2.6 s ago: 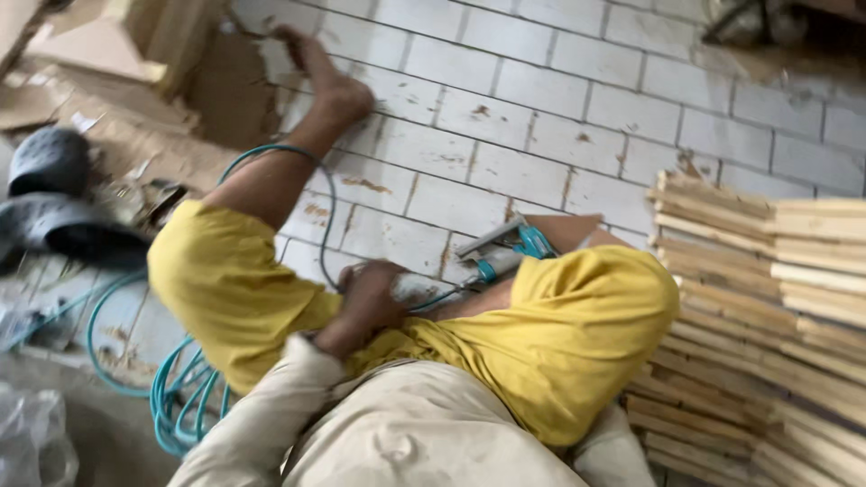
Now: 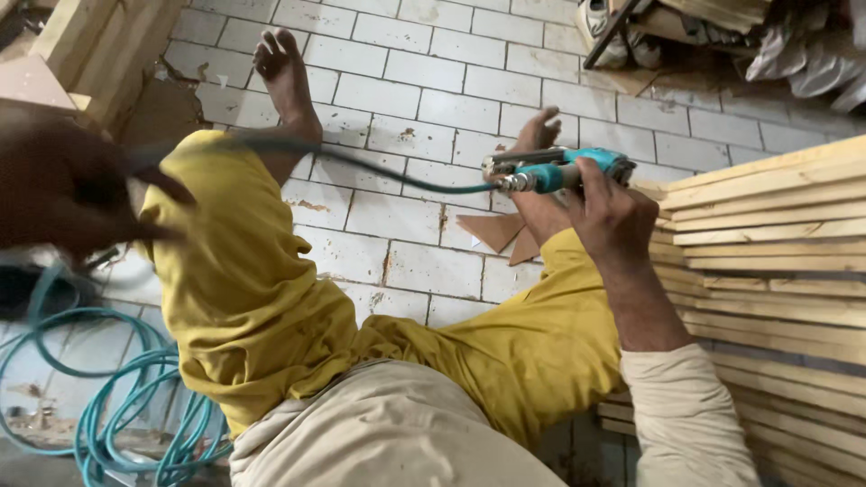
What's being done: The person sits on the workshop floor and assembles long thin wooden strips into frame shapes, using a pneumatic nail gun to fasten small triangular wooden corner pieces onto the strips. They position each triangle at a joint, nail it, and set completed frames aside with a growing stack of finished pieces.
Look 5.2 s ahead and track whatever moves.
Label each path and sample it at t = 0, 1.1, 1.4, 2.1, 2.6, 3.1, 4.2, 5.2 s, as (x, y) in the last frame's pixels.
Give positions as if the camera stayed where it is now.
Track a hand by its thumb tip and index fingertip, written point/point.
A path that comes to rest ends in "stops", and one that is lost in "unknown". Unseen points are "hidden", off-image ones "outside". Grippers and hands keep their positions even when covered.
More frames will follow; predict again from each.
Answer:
teal pneumatic nail gun: (562, 170) (426, 195) (415, 226) (384, 258) stops
teal air hose: (129, 399) (112, 305) stops
wooden strip frame with crosspieces: hidden hidden hidden outside outside outside (320, 21) (350, 90)
left hand: (305, 110)/(291, 100) (391, 297)/(381, 301) (359, 314)/(358, 311) (424, 256)/(426, 270) (312, 166)/(308, 169) (348, 152)/(360, 147) (333, 173)/(340, 169) (294, 178)/(292, 175)
right hand: (576, 191)/(590, 169) (450, 200)/(445, 190) (427, 231)/(424, 223) (548, 68)/(562, 83) (565, 56)/(564, 88) (478, 61)/(523, 84) (421, 240)/(446, 233) (465, 245)/(486, 223)

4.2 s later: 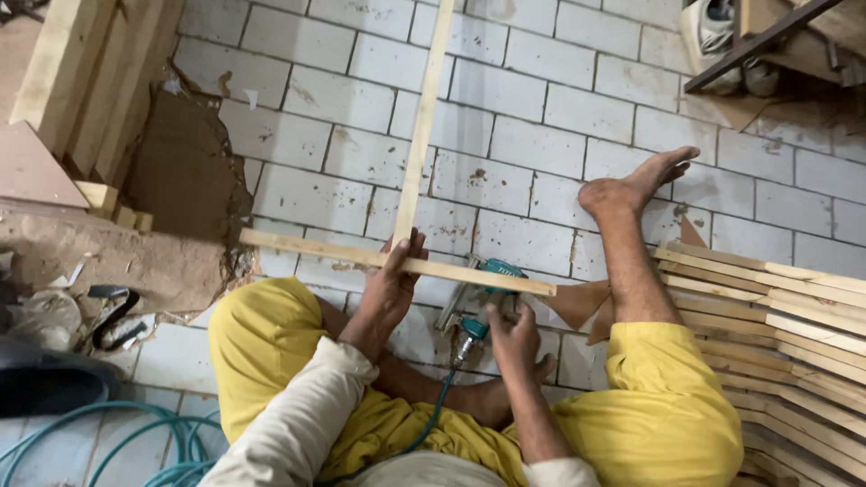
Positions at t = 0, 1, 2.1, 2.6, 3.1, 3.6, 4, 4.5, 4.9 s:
teal pneumatic nail gun: (480, 300) (480, 300) (480, 300) (480, 300) (480, 300) (480, 300) (460, 330) (523, 329) (495, 305)
wooden strip frame with crosspieces: (429, 95) (453, 179) (441, 164) stops
brown triangular corner piece: (575, 302) (568, 302) (444, 255) (432, 253) (431, 248) (432, 248) (433, 248) (452, 254) (453, 254)
left hand: (404, 244)/(406, 231) (356, 247)/(351, 239) (413, 291)/(408, 254) (392, 269)/(398, 251) (394, 252)/(396, 252) (399, 247)/(396, 254) (397, 247)/(395, 256) (410, 266)/(414, 266) (413, 266)/(414, 265)
right hand: (493, 310)/(521, 301) (544, 320)/(569, 296) (473, 261)/(483, 255) (464, 279)/(465, 263) (462, 272)/(463, 269) (461, 269)/(464, 266) (470, 306)/(520, 292) (517, 312)/(531, 308) (487, 289)/(512, 278)

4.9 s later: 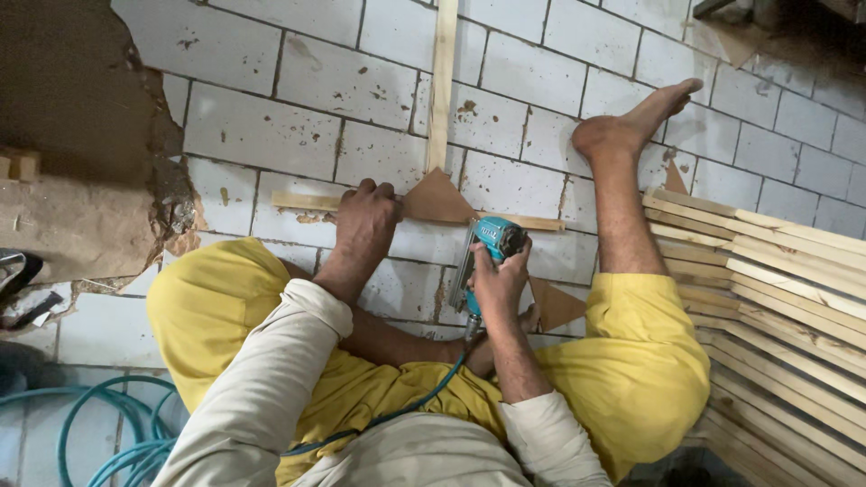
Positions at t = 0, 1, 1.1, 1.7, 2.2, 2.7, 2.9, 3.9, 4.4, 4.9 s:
teal pneumatic nail gun: (487, 261) (480, 289) (474, 290) (488, 287) (488, 287) (488, 287) (488, 287) (471, 276) (456, 245) (440, 235)
bunch of brown triangular pieces: hidden outside outside (237, 47) (490, 229) (639, 486) (603, 469) hidden hidden hidden
left hand: (393, 215)/(394, 214) (139, 139)/(203, 106) (80, 99)/(161, 82) (183, 64)/(217, 51) (462, 270)/(461, 238) outside/(627, 480) outside/(642, 483) (393, 217)/(392, 194) (407, 217)/(404, 205) (410, 217)/(403, 205)
right hand: (479, 244)/(506, 231) (478, 269)/(484, 270) (477, 258)/(518, 256) (304, 30)/(291, 32) (567, 298)/(541, 263) outside/(648, 476) (605, 480)/outside (470, 265)/(473, 265) (450, 247)/(466, 239) (432, 238)/(457, 224)

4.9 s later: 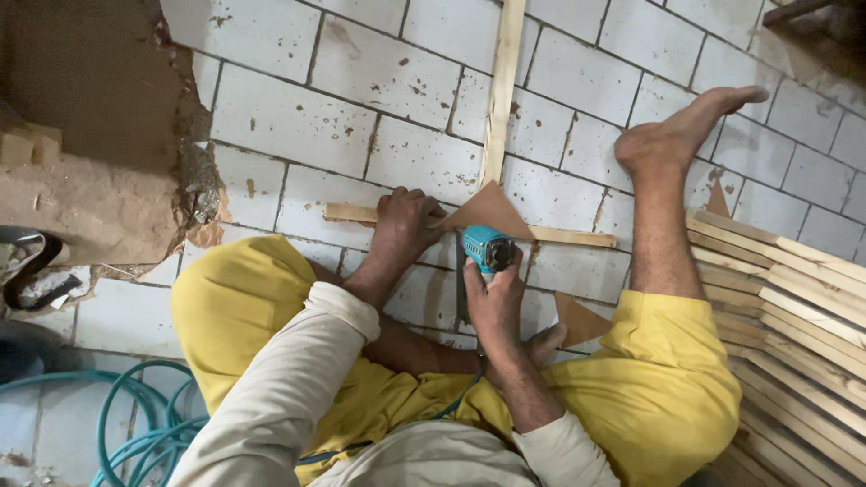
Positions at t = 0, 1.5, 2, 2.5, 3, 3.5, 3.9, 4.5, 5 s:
teal pneumatic nail gun: (483, 262) (515, 239) (516, 259) (505, 301) (503, 292) stops
wooden strip frame with crosspieces: (505, 74) (505, 74) (505, 74) outside (610, 91) (660, 160) outside outside outside
brown triangular corner piece: (489, 212) (483, 207) (483, 207) (507, 209) (775, 348) (766, 200) (754, 16) outside outside
left hand: (444, 230)/(438, 217) (459, 217)/(440, 211) (462, 217)/(442, 211) (448, 226)/(442, 206) (493, 332)/(482, 240) (492, 272)/(448, 236) (523, 192)/(420, 146) (467, 107)/(448, 95) (445, 70)/outside
right hand: (470, 261)/(498, 246) (505, 231)/(526, 221) (511, 252)/(527, 242) (530, 283)/(532, 267) (723, 218)/(773, 209) (646, 171)/(719, 144) (653, 191)/(763, 167) (653, 186)/(759, 158) (644, 169)/(766, 153)

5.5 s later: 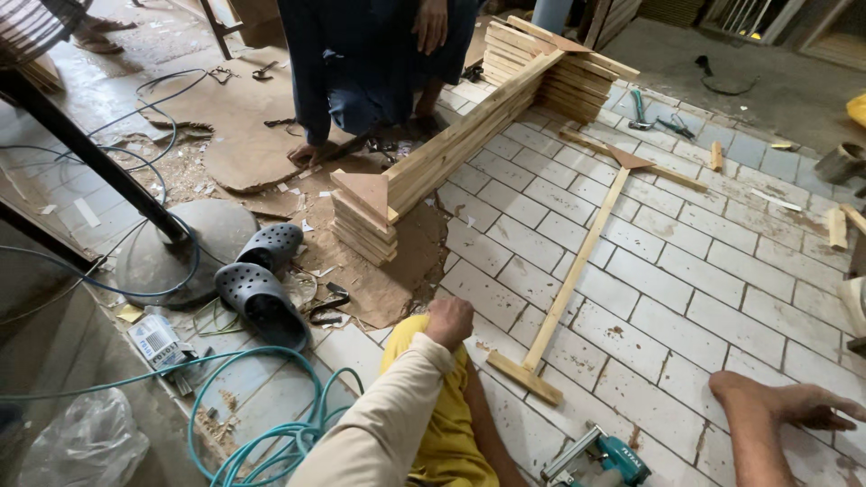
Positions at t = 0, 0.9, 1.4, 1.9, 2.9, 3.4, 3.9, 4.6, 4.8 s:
wooden strip frame with crosspieces: (580, 260) (580, 260) (580, 260) (603, 272) (592, 249) stops
brown triangular corner piece: hidden hidden hidden hidden hidden (566, 354) (546, 370) (555, 377) (552, 375)
left hand: (466, 318)/(463, 315) (467, 344)/(456, 340) (496, 352)/(472, 343) (562, 386)/(552, 350) (584, 402)/(589, 356) (547, 340)/(547, 334) (515, 373)/(526, 353) (525, 372)/(532, 366) (526, 366)/(529, 362)
right hand: (725, 412)/(850, 421) (712, 444)/(816, 452) outside outside (710, 335)/(756, 335) (587, 386)/(595, 376) (569, 395)/(574, 389) (581, 409)/(579, 400) (579, 406)/(575, 398)

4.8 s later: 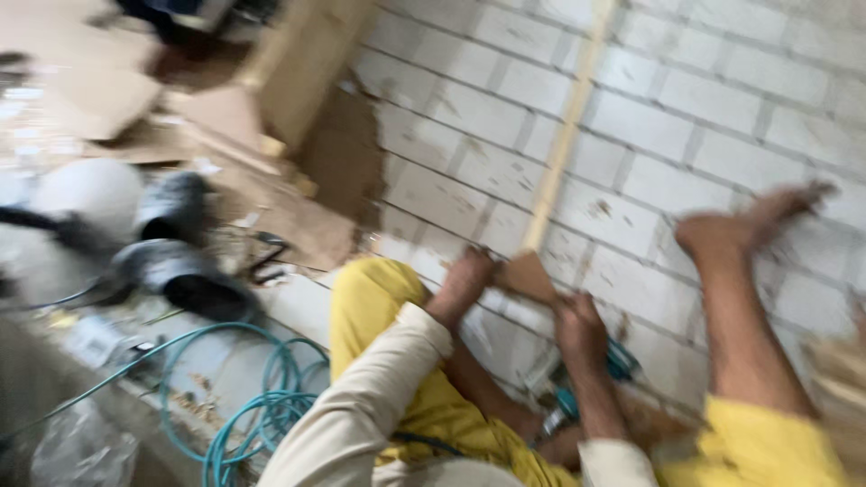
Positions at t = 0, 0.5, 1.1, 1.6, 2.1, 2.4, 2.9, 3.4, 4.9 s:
teal pneumatic nail gun: (582, 379) (582, 379) (582, 379) (582, 379) (582, 379) (582, 379) (582, 379) (582, 379) (606, 371)
brown triangular corner piece: (526, 277) (523, 273) (528, 272) (528, 274) (528, 274) (527, 275) (527, 274) (528, 275) (549, 283)
left hand: (496, 272)/(499, 267) (490, 267)/(496, 264) (492, 273)/(492, 266) (490, 278)/(492, 269) (493, 274)/(493, 268) (489, 277)/(493, 269) (490, 274)/(493, 269) (498, 283)/(492, 276) (507, 293)/(513, 281)
right hand: (558, 306)/(554, 298) (545, 291)/(544, 280) (552, 297)/(553, 286) (554, 300)/(554, 289) (556, 299)/(555, 291) (556, 300)/(556, 293) (555, 299)/(554, 294) (557, 303)/(556, 298) (613, 357)/(615, 358)

